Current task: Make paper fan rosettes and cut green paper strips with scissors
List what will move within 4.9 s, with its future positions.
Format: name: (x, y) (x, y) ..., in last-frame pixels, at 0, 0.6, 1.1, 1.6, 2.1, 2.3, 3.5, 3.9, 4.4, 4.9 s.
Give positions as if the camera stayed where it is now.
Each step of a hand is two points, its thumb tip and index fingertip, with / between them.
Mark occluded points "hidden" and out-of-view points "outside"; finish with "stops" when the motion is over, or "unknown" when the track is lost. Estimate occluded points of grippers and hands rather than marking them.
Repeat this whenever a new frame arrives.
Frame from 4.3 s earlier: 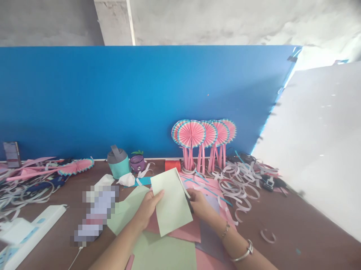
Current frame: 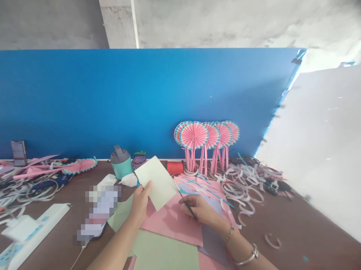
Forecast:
small pale green paper sheet: (156, 183) (156, 183) (157, 183) (157, 184) (161, 186) (162, 187) (164, 189) (168, 191) stops
left hand: (153, 181)/(155, 181) (153, 181)/(155, 180) (153, 181)/(155, 181) (154, 182)/(155, 180) (157, 183)/(159, 182) (158, 183)/(160, 182) (160, 185)/(163, 183) (163, 187)/(166, 186) stops
right hand: (181, 209)/(180, 207) (186, 211)/(180, 208) (186, 211)/(181, 208) (183, 210)/(180, 208) (183, 209)/(180, 207) (183, 208)/(180, 207) (184, 209)/(181, 209) (188, 211)/(184, 208) (191, 212)/(186, 206) (190, 213)/(182, 207)

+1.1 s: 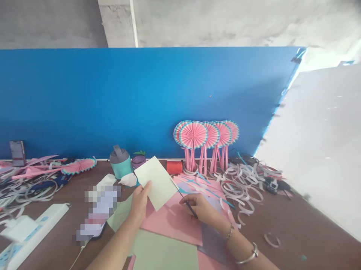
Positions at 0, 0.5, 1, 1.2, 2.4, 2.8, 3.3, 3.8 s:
small pale green paper sheet: (156, 183) (157, 184) (160, 186) (161, 187) (164, 188) (167, 191) stops
left hand: (152, 181)/(154, 181) (153, 181)/(154, 180) (156, 182)/(159, 182) (158, 183)/(160, 181) (160, 185)/(163, 182) (162, 186)/(166, 185) stops

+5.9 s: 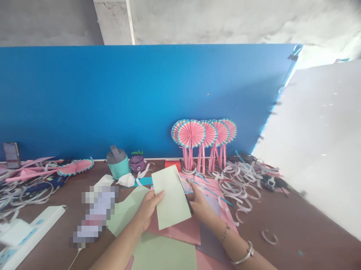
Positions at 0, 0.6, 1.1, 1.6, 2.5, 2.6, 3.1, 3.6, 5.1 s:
small pale green paper sheet: (171, 197) (171, 197) (172, 199) (174, 201) (166, 192) (166, 192) (151, 179) (152, 179) (156, 181)
black-handled scissors: hidden (186, 194) (185, 193) (186, 192) (188, 193) (188, 193) (203, 186) (185, 198) (185, 197)
left hand: (168, 192)/(171, 192) (167, 192)/(171, 192) (169, 193)/(173, 195) (170, 195)/(175, 197) (163, 188)/(165, 188) (165, 189)/(166, 188) (149, 183)/(148, 179) (153, 182)/(154, 182) (156, 184)/(157, 182)

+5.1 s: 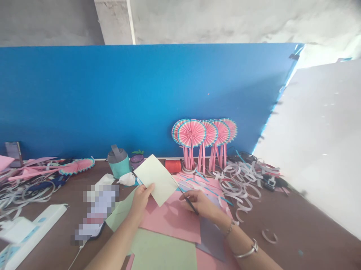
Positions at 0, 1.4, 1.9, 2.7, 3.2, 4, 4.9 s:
small pale green paper sheet: (156, 180) (156, 180) (156, 180) (157, 181) (157, 180) (162, 183) (164, 185)
left hand: (156, 183)/(157, 181) (156, 183)/(157, 182) (156, 183)/(157, 182) (157, 183)/(157, 182) (156, 183)/(159, 182) (160, 185)/(163, 185) (162, 187)/(165, 188)
right hand: (182, 206)/(181, 203) (182, 206)/(181, 203) (183, 205)/(181, 203) (188, 207)/(181, 203) (183, 206)/(181, 204) (181, 203)/(180, 203) (183, 205)/(186, 209)

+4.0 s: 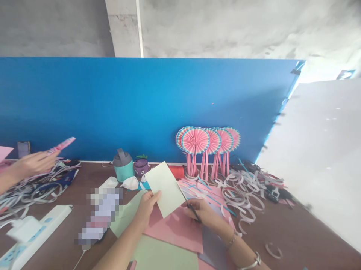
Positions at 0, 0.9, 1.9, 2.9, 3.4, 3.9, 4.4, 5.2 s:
small pale green paper sheet: (165, 189) (167, 191) (167, 192) (172, 198) (172, 198) (172, 198) (172, 199) (176, 205)
left hand: (163, 191)/(166, 191) (165, 193)/(168, 194) (164, 192)/(168, 193) (169, 197)/(174, 200) (169, 197)/(174, 200) (169, 197)/(174, 199) (169, 197)/(174, 199) (174, 203)/(179, 210)
right hand: (183, 211)/(183, 211) (186, 212)/(188, 217) (187, 214)/(187, 217) (187, 213)/(179, 210) (187, 211)/(180, 210) (186, 211)/(180, 211) (187, 211)/(182, 211) (187, 210)/(181, 196)

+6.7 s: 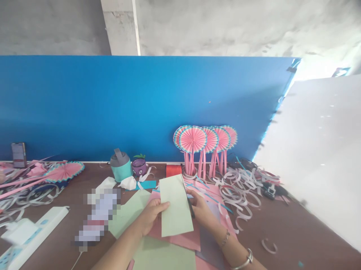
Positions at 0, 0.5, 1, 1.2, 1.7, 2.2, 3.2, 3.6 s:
small pale green paper sheet: (175, 205) (175, 205) (175, 205) (176, 205) (175, 205) (173, 201) (159, 186) (159, 186)
black-handled scissors: (188, 199) (188, 199) (188, 199) (188, 199) (188, 198) (203, 191) (187, 201) (185, 205)
left hand: (172, 203)/(177, 208) (172, 204)/(177, 209) (172, 204)/(177, 208) (172, 204)/(177, 208) (172, 204)/(177, 207) (170, 200)/(174, 203) (159, 188)/(161, 187) (157, 187)/(160, 186)
right hand: (184, 207)/(180, 193) (184, 207)/(180, 193) (185, 208)/(180, 195) (185, 208)/(180, 197) (186, 209)/(183, 203) (196, 187)/(203, 180) (182, 209)/(181, 205) (180, 214)/(180, 211)

